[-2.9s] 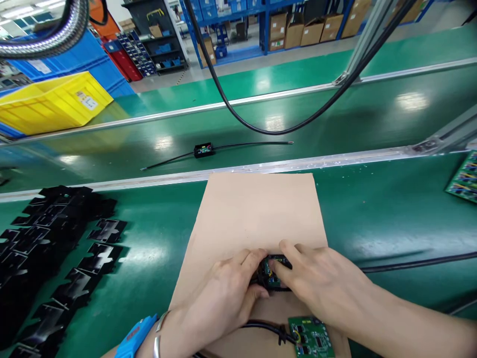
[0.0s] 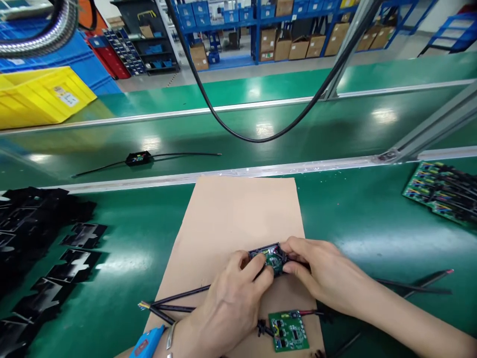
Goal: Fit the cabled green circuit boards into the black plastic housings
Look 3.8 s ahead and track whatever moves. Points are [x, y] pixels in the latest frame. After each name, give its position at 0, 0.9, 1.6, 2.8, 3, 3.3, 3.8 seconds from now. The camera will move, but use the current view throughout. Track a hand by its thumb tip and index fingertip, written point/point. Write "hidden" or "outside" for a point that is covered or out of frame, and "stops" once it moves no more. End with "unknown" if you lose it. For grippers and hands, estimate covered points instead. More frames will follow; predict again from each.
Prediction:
left hand: [252, 284]/[272, 276] [252, 291]/[272, 272] [262, 288]/[276, 258] [268, 286]/[281, 258] [267, 289]/[280, 263] [263, 290]/[282, 259] [251, 284]/[276, 268]
right hand: [292, 261]/[288, 263] [303, 254]/[297, 270] [296, 262]/[285, 256] [296, 262]/[290, 261] [296, 254]/[285, 254] [295, 255]/[288, 257] [298, 253]/[290, 252]

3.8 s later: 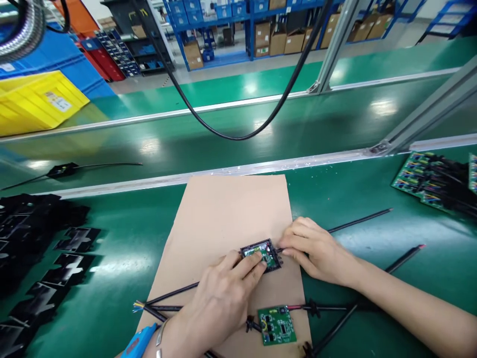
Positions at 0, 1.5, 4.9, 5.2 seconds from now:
green circuit board with black cables: [260, 257] [266, 283] [222, 112] [222, 112]
black plastic housing: [260, 258] [266, 285] [222, 112] [222, 112]
black plastic housing: [78, 240] [78, 240] [250, 231] [244, 236]
black plastic housing: [69, 267] [69, 267] [261, 261] [220, 239]
left hand: [241, 282]/[266, 265] [229, 271]/[240, 247] [256, 257]/[258, 250] [240, 241]/[243, 241]
right hand: [287, 250]/[279, 249] [289, 257]/[276, 250] [294, 335]/[273, 330] [302, 347]/[269, 330]

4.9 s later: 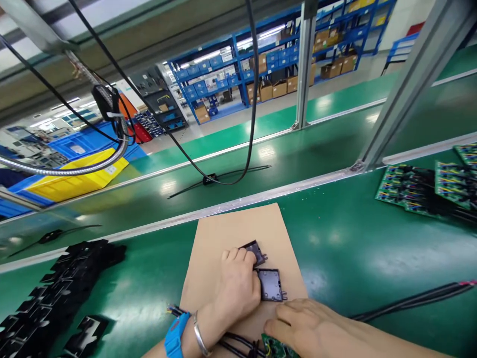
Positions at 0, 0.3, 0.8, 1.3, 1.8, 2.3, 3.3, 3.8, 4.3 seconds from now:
green circuit board with black cables: [277, 348] [278, 349] [278, 349] [279, 350] [273, 349] [250, 295] [246, 262] [249, 264] [251, 266]
black plastic housing: [253, 254] [248, 258] [250, 272] [251, 256] [256, 265] [256, 265] [253, 266] stops
black plastic housing: [269, 284] [230, 264] [210, 272] [267, 288] [266, 300] stops
left hand: [258, 276]/[259, 269] [240, 260]/[244, 261] [226, 265]/[237, 259] [254, 281]/[261, 272] [251, 294]/[262, 278] [252, 294]/[248, 303] [235, 271]/[241, 265] [237, 263]/[239, 275] [239, 261]/[240, 276]
right hand: [298, 350]/[278, 346] outside/[274, 347] unknown

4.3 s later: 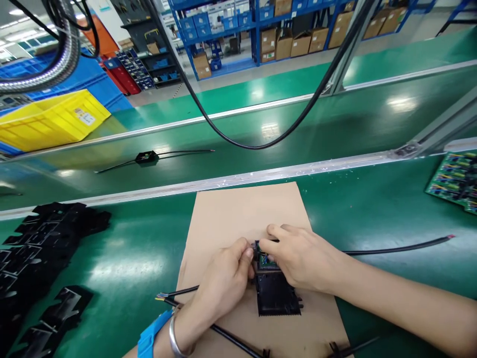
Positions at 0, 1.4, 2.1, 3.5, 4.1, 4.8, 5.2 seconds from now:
green circuit board with black cables: [268, 259] [270, 256] [269, 250] [265, 271] [269, 258] [276, 255] [281, 260]
black plastic housing: [268, 259] [265, 259] [264, 251] [270, 263] [274, 259] [274, 256] [278, 259]
left hand: [251, 249]/[252, 266] [248, 258]/[253, 256] [240, 263]/[244, 267] [263, 277]/[277, 277] [261, 278]/[284, 266] [264, 277]/[283, 253] [261, 277]/[286, 254]
right hand: [279, 252]/[270, 256] [271, 244]/[264, 252] [272, 256]/[272, 264] [295, 253]/[303, 265] [297, 255]/[305, 267] [300, 255]/[292, 260] [301, 255]/[288, 254]

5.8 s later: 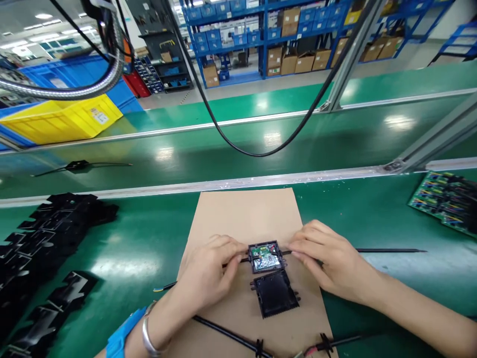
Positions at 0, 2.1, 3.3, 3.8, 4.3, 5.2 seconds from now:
green circuit board with black cables: [265, 258] [186, 167] stops
black plastic housing: [265, 258] [186, 169] stops
small bunch of black plastic housings: hidden hidden outside [103, 256] [209, 218] [255, 200]
row of three black plastic housings: hidden hidden [120, 184] hidden hidden [261, 251]
left hand: [239, 259]/[253, 252] outside outside unknown
right hand: [299, 256]/[284, 254] [97, 329]/[96, 327] [71, 213]/[82, 203] unknown

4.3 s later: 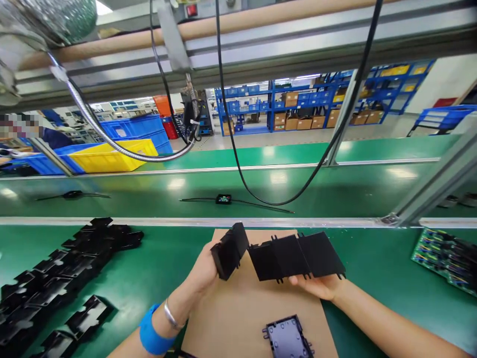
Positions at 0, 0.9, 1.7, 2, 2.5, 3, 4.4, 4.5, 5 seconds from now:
black plastic housing: [288, 339] [288, 339] [288, 339] [288, 339] outside outside outside outside outside
small bunch of black plastic housings: [230, 251] [266, 238] stops
left hand: [235, 243]/[241, 243] [267, 237]/[268, 235] outside outside outside outside outside outside outside

